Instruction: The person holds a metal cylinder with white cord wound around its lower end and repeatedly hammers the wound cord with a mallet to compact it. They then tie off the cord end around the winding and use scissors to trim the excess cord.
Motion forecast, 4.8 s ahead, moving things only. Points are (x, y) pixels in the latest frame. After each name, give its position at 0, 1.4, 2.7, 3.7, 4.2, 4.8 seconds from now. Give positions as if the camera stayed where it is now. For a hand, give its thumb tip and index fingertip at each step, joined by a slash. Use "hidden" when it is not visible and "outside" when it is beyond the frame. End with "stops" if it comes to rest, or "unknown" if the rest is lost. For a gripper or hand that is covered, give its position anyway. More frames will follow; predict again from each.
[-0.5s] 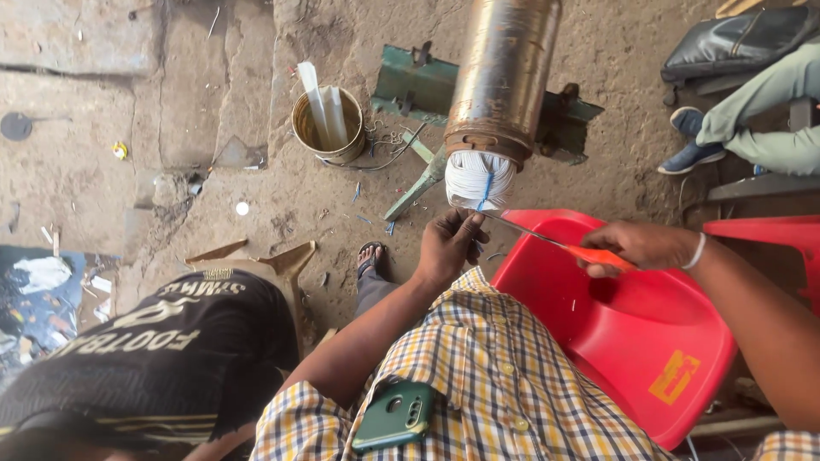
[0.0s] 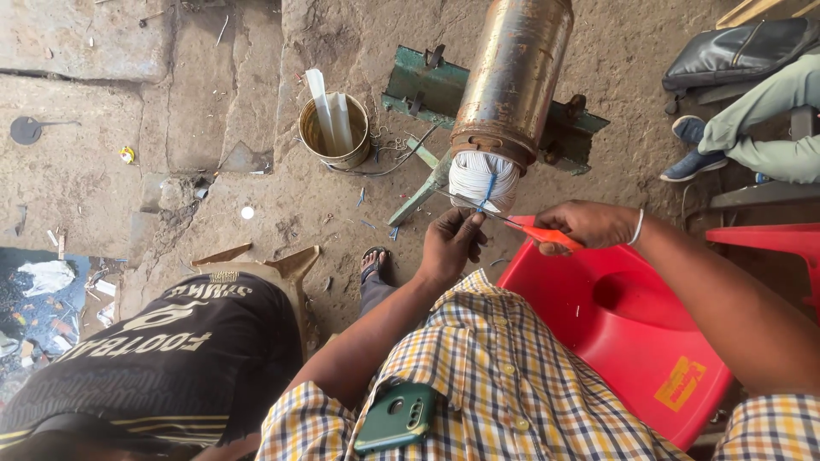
orange-handled scissors: (534, 232) (572, 132) (587, 129) stops
short piece of blue cord: (478, 214) (465, 249) (536, 182) (544, 189) (537, 182) (532, 178)
left hand: (479, 217)/(484, 223) (466, 254)/(466, 256) (472, 210)/(477, 208) (475, 224)/(469, 231) (468, 220)/(472, 209) (466, 207)/(465, 194)
right hand: (541, 255)/(533, 245) (595, 120)/(586, 111) (555, 189)/(556, 180) (528, 197)/(539, 173) (538, 197)/(538, 194) (535, 192)/(540, 176)

